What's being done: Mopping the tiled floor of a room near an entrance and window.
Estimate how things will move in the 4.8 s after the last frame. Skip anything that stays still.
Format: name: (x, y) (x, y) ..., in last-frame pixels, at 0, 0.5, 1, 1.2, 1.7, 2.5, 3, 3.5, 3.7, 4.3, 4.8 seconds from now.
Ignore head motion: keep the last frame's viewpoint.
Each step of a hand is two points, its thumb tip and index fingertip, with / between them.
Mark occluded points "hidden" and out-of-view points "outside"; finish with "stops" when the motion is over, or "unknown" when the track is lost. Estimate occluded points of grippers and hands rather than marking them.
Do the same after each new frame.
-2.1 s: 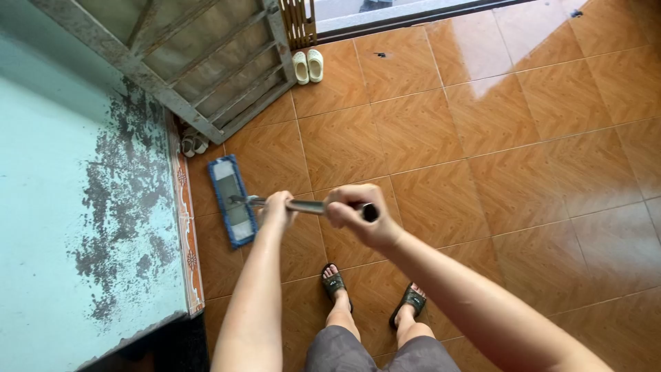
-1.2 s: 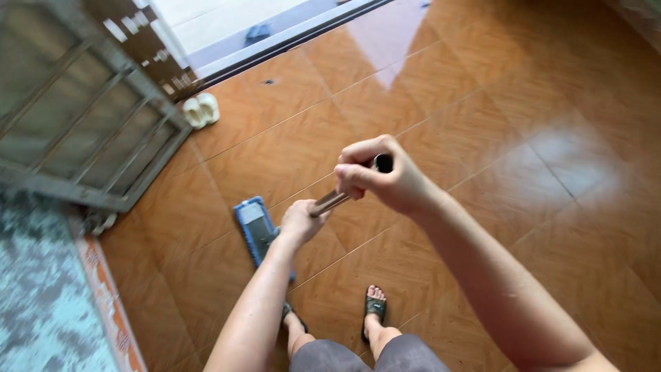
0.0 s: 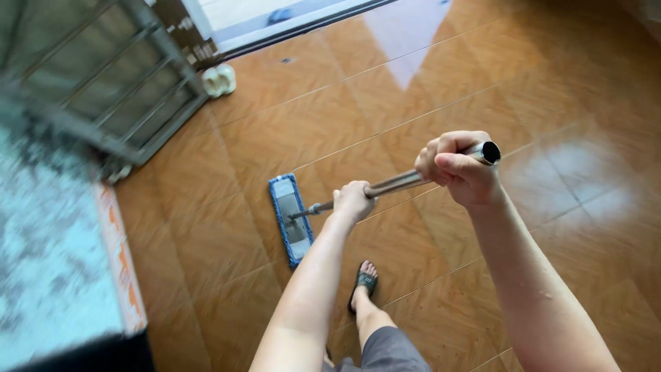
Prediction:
blue flat mop with metal handle: (293, 218) (136, 283) (163, 275) (232, 264) (336, 236) (178, 305) (138, 330) (269, 275) (299, 243) (191, 313) (80, 343)
left hand: (377, 196)/(372, 197) (230, 259)/(224, 257) (257, 249)/(256, 248) (310, 233)/(307, 228) (379, 236)/(377, 228) (264, 256)/(263, 259) (237, 280)/(236, 282) (338, 252)/(333, 252) (352, 255)/(353, 243) (272, 256)/(272, 264) (179, 274)/(184, 286)
right hand: (442, 160)/(455, 172) (211, 272)/(225, 277) (261, 258)/(268, 266) (310, 240)/(321, 253) (376, 284)/(394, 280) (221, 323)/(247, 311) (197, 335)/(224, 327) (297, 299)/(312, 294) (305, 323)/(292, 319) (198, 323)/(215, 322) (80, 366)/(104, 350)

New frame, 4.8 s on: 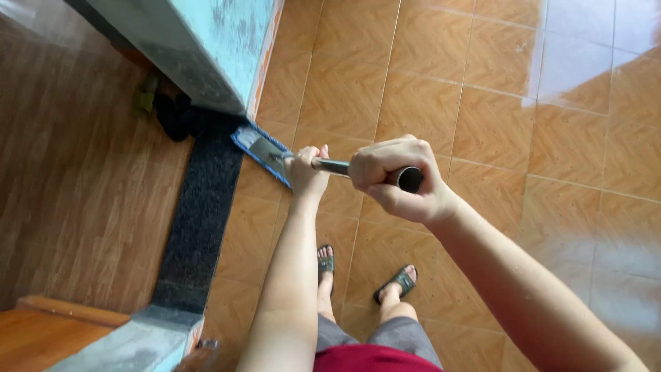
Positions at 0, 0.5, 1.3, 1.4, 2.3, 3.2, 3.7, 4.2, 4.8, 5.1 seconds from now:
blue flat mop with metal handle: (271, 156) (263, 147) (238, 197) (223, 219) (238, 175) (164, 311) (223, 264) (330, 168) (306, 185) (250, 214)
left hand: (328, 152)/(322, 165) (311, 138)/(310, 153) (303, 151)/(297, 166) (287, 170)/(282, 188) (301, 163)/(294, 175) (239, 236)/(239, 254) (296, 205)/(292, 216) (379, 166)/(366, 174) (374, 173)/(367, 181) (331, 180)/(324, 188)
right hand: (376, 192)/(388, 192) (356, 178)/(368, 171) (330, 127)/(355, 132) (310, 150)/(331, 154) (328, 212)/(345, 208) (231, 242)/(247, 241) (302, 195)/(320, 204) (417, 198)/(427, 204) (468, 181)/(480, 188) (403, 178)/(413, 186)

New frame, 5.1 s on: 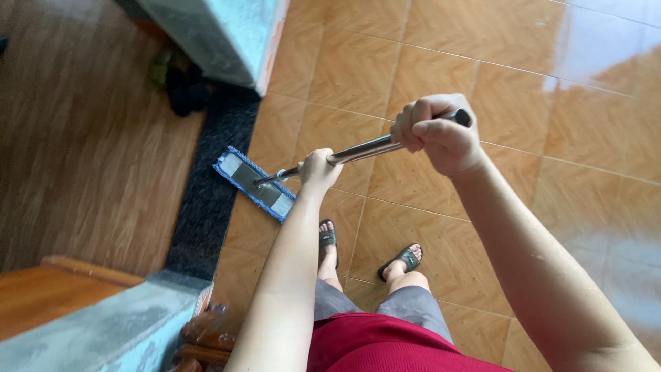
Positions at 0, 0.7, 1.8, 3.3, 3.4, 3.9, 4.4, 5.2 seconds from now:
blue flat mop with metal handle: (257, 184) (153, 246) (527, 181) (553, 190) (579, 192) (583, 177) (474, 115) (643, 202)
left hand: (341, 155)/(333, 163) (243, 228)/(235, 231) (514, 218)/(516, 212) (556, 239)/(539, 233) (573, 242)/(552, 236) (563, 233)/(560, 226) (482, 169)/(477, 162) (622, 247)/(613, 239)
right hand: (421, 128)/(432, 140) (240, 215)/(254, 225) outside outside outside outside (648, 200)/(634, 204) outside

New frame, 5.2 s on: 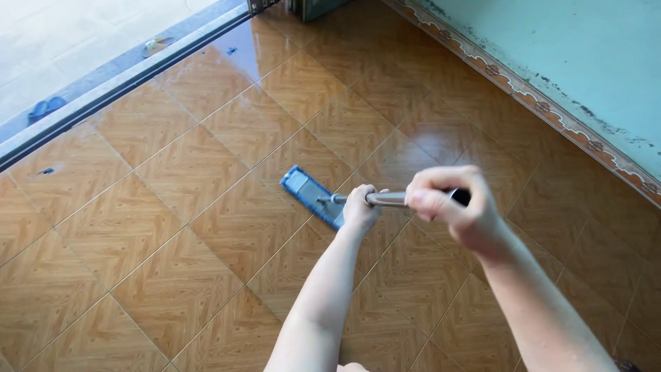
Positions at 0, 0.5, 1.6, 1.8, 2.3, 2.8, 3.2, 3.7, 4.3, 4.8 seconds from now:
blue flat mop with metal handle: (319, 199) (266, 228) (216, 171) (258, 141) (243, 173) (122, 303) (179, 219) (282, 106) (230, 134) (179, 108)
left hand: (384, 196)/(376, 196) (353, 208)/(347, 208) (295, 168)/(292, 162) (331, 146)/(323, 149) (335, 154)/(332, 158) (222, 257)/(218, 259) (264, 189)/(264, 187) (344, 125)/(337, 128) (289, 128)/(287, 137) (236, 128)/(233, 134)
right hand: (420, 198)/(424, 214) (395, 180)/(407, 190) (294, 122)/(300, 140) (322, 118)/(332, 135) (372, 88)/(381, 106) (223, 220)/(224, 229) (259, 128)/(264, 142) (345, 112)/(357, 115) (281, 81)/(297, 82) (212, 126)/(218, 118)

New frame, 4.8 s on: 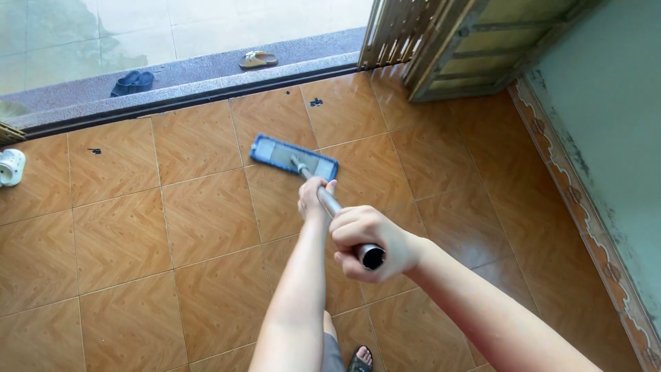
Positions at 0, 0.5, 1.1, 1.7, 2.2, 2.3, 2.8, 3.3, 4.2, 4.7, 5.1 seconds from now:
blue flat mop with metal handle: (295, 160) (287, 95) (372, 162) (353, 80) (338, 20) (348, 37) (392, 179) (358, 168) (231, 73) (324, 236) (296, 273)
left hand: (333, 181)/(326, 185) (303, 189)/(288, 180) (414, 163)/(414, 172) (375, 114)/(377, 124) (318, 130)/(321, 133) (334, 128)/(336, 128) (465, 224)/(471, 208) (437, 202)/(428, 205) (279, 166)/(263, 141) (417, 233)/(422, 217) (413, 265)/(419, 261)
right hand: (348, 258)/(362, 253) (316, 193)/(328, 193) (495, 176)/(512, 185) (407, 105)/(412, 122) (369, 75)/(372, 89) (384, 91)/(387, 104) (545, 216)/(556, 233) (557, 200)/(553, 216) (321, 121)/(320, 140) (486, 198)/(492, 231) (540, 309)/(539, 336)

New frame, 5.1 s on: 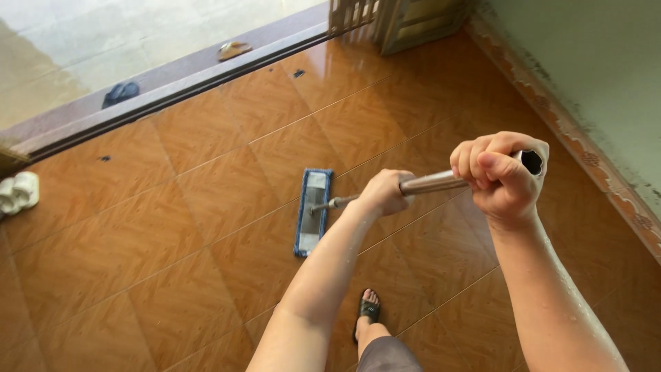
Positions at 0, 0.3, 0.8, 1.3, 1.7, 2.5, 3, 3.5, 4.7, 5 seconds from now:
blue flat mop with metal handle: (313, 211) (239, 232) (99, 352) (126, 354) (266, 263) (241, 251) outside outside (394, 313) (429, 296)
left hand: (408, 195)/(412, 192) (337, 199)/(341, 193) (206, 293)/(206, 288) (239, 286)/(236, 272) (350, 216)/(345, 216) (328, 204)/(329, 205) (167, 314)/(163, 314) outside (431, 272)/(438, 261) (450, 286)/(451, 278)
right hand: (484, 157)/(492, 181) (368, 187)/(382, 201) (179, 335)/(199, 332) (219, 308)/(233, 313) (320, 206)/(342, 222) (323, 225)/(343, 226) outside outside outside outside

